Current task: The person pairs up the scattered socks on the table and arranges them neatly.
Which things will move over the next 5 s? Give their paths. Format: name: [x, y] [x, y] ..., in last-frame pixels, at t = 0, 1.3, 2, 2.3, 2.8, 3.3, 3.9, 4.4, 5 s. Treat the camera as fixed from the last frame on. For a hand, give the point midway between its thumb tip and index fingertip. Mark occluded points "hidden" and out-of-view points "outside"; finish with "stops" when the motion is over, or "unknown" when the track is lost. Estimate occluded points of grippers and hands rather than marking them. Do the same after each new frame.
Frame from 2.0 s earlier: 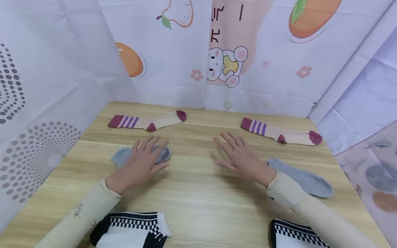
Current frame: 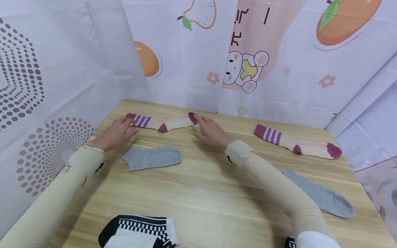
beige sock with purple stripes and maroon tips: [161, 123] [164, 127] [182, 125] [194, 128] [213, 147] [222, 178] [231, 193] [233, 195] [234, 197]
left hand: [133, 126] [126, 121] [140, 117] [150, 120] [166, 137] [175, 163] [184, 182] [185, 185] [186, 186]
right hand: [192, 124] [197, 122] [218, 119] [232, 124] [255, 144] [267, 173] [274, 188] [276, 192] [278, 200]

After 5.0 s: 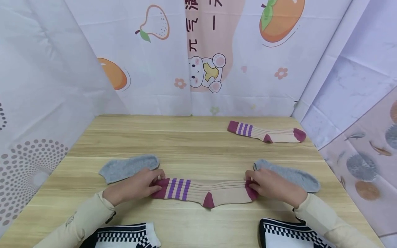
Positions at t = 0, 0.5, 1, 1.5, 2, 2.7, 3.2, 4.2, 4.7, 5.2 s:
beige sock with purple stripes and maroon tips: [267, 134] [267, 134] [267, 134] [267, 134] [267, 134] [267, 134] [265, 135] [264, 131] [259, 132] [251, 134]
left hand: [160, 188] [158, 186] [167, 173] [195, 156] [215, 143] [232, 124] [231, 124] [227, 122] [221, 123] [211, 126]
right hand: [248, 187] [250, 188] [263, 171] [283, 158] [296, 145] [295, 129] [296, 134] [307, 132] [303, 132] [298, 131]

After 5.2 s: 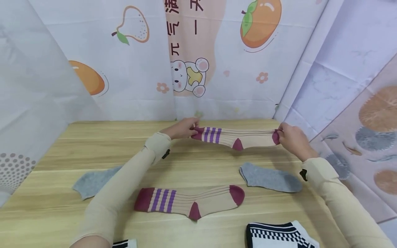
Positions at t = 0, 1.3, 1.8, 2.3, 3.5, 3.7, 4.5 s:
beige sock with purple stripes and maroon tips: [236, 138] [191, 188] [188, 200] [188, 200] [186, 167] [187, 160] [191, 143]
left hand: [196, 131] [136, 187] [136, 197] [163, 220] [167, 180] [170, 173] [175, 154]
right hand: [280, 133] [240, 173] [233, 186] [212, 213] [206, 177] [206, 169] [209, 147]

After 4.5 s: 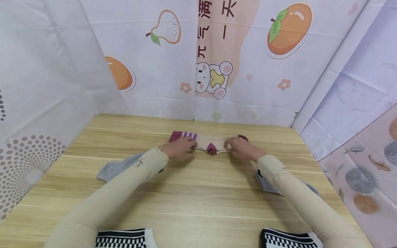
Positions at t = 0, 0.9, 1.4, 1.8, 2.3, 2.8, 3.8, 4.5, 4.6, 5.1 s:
beige sock with purple stripes and maroon tips: [210, 143] [213, 129] stops
gray ankle sock: [121, 167] [121, 167] [121, 167] [121, 167] [121, 167] [126, 166] [141, 162] [175, 163] [179, 165] [203, 178]
left hand: [194, 153] [198, 136] [194, 134] [167, 154] [113, 162] [104, 171] [113, 167] [144, 166] [149, 167] [178, 177]
right hand: [227, 149] [228, 133] [220, 134] [196, 154] [158, 158] [154, 158] [171, 154] [205, 156] [210, 158] [230, 171]

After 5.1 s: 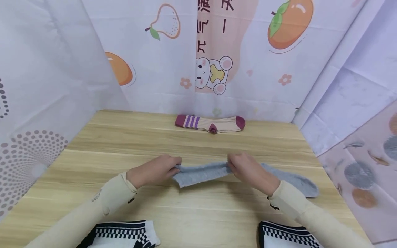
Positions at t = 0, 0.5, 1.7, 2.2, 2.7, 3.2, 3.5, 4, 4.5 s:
gray ankle sock: [202, 174] [212, 181] [217, 187] stops
gray ankle sock: [291, 180] [291, 180] [291, 180] [291, 180] [291, 180] [296, 177] [300, 177] [300, 176] [288, 169]
left hand: [177, 172] [186, 177] [223, 174] [248, 169] [262, 164] [261, 166] [260, 166] [257, 164] [243, 158]
right hand: [229, 167] [236, 181] [282, 185] [307, 184] [317, 180] [310, 184] [318, 184] [320, 182] [305, 175]

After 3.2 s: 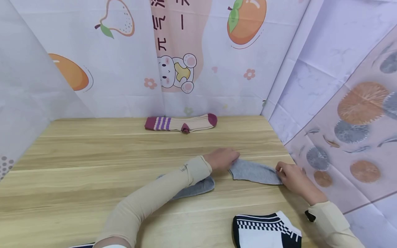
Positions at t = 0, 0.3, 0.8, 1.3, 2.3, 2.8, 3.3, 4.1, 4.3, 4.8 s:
gray ankle sock: [256, 172] [259, 172] [257, 171] [244, 165] [207, 173] [182, 191] [181, 193] [179, 182] [180, 172] [181, 147]
left hand: [232, 162] [231, 162] [228, 161] [213, 156] [177, 164] [155, 180] [165, 195] [171, 199] [171, 186] [173, 157]
right hand: [278, 173] [284, 173] [285, 170] [272, 165] [239, 168] [215, 178] [202, 190] [195, 192] [195, 180] [194, 152]

